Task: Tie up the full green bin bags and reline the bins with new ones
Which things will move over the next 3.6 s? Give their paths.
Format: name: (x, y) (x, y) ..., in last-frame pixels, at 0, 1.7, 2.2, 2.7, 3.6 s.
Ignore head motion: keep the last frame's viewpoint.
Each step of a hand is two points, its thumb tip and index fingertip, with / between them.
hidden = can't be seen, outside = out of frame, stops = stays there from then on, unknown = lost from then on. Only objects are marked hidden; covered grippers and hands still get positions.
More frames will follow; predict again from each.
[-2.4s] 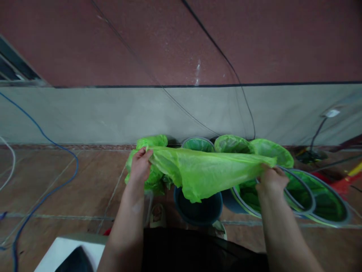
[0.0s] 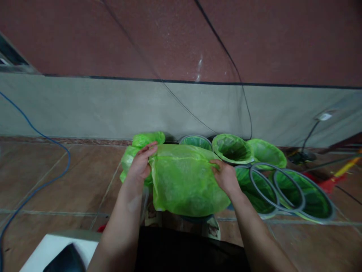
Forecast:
green plastic bin bag: (188, 181) (208, 150) (224, 148) (282, 188) (269, 184)
left hand: (159, 149)/(158, 143) (155, 152)/(151, 151) (168, 153)/(166, 153) (199, 167)/(201, 155) (209, 182)/(216, 176)
right hand: (212, 167)/(209, 163) (271, 165)/(275, 167) (284, 167)/(296, 158) (202, 167)/(201, 161) (206, 171)/(202, 172)

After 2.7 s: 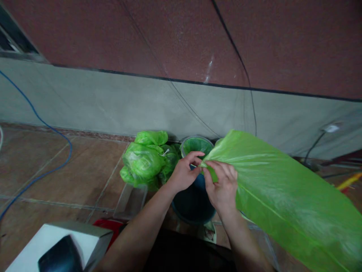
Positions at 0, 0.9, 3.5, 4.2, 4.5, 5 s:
green plastic bin bag: (288, 196) (276, 191) (248, 181) (237, 170) (236, 163) (233, 160)
left hand: (203, 169)/(205, 157) (212, 184)/(219, 179) (175, 161)/(177, 163) (183, 154)/(188, 149) (175, 148)/(180, 142) (167, 147)/(167, 139)
right hand: (206, 169)/(205, 163) (210, 174)/(207, 174) (338, 185)/(349, 189) (301, 169)/(303, 169) (308, 173)/(313, 175) (315, 174)/(318, 177)

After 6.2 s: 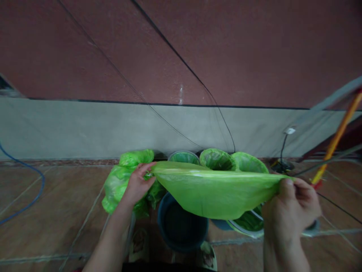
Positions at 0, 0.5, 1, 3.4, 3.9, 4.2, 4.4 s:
green plastic bin bag: (216, 189) (209, 190) (203, 177) outside outside outside outside
left hand: (156, 177)/(157, 164) (154, 181)/(156, 175) (178, 193)/(183, 176) outside unknown
right hand: (285, 179)/(289, 180) (268, 176)/(269, 176) (221, 189)/(221, 184) outside outside/(232, 252) outside outside

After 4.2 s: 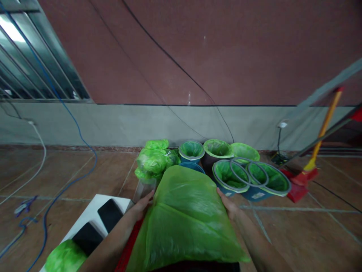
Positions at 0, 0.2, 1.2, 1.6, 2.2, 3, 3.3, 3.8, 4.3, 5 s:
green plastic bin bag: (187, 218) (187, 217) (187, 184) (187, 201) (187, 211) (183, 202) (175, 166) (188, 169) (191, 171) (193, 174)
right hand: (218, 188)/(209, 198) (220, 190)/(218, 190) (248, 177)/(245, 176) (235, 178)/(233, 180) (237, 197)/(236, 188) (226, 210)/(223, 208) (204, 165)/(201, 164) (194, 165)/(192, 166) (194, 173)/(193, 174) (196, 169)/(199, 163)

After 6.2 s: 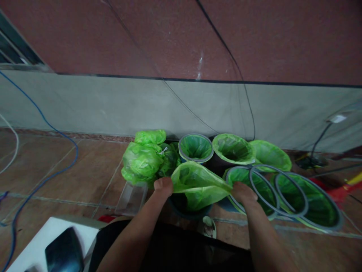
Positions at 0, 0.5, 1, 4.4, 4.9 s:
green plastic bin bag: (198, 187) (190, 192) (189, 192) (191, 192) (192, 196)
right hand: (234, 193)/(233, 194) (207, 187)/(207, 187) (206, 181)/(208, 173) (212, 203)/(209, 205) (206, 220)/(206, 217)

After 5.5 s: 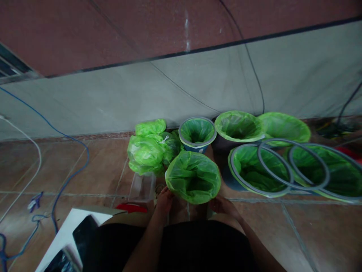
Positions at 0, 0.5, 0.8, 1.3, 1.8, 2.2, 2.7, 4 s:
left hand: (173, 190)/(172, 187) (171, 183)/(169, 180) (198, 208)/(200, 199) (186, 200)/(187, 199) (179, 183)/(185, 180) (195, 203)/(199, 196) (194, 200)/(194, 193) (178, 160)/(180, 162)
right hand: (213, 194)/(212, 196) (222, 191)/(222, 192) (218, 196)/(219, 196) (213, 193)/(208, 191) (217, 196)/(211, 188) (221, 202)/(214, 198) (218, 185)/(210, 180) (199, 150)/(200, 153)

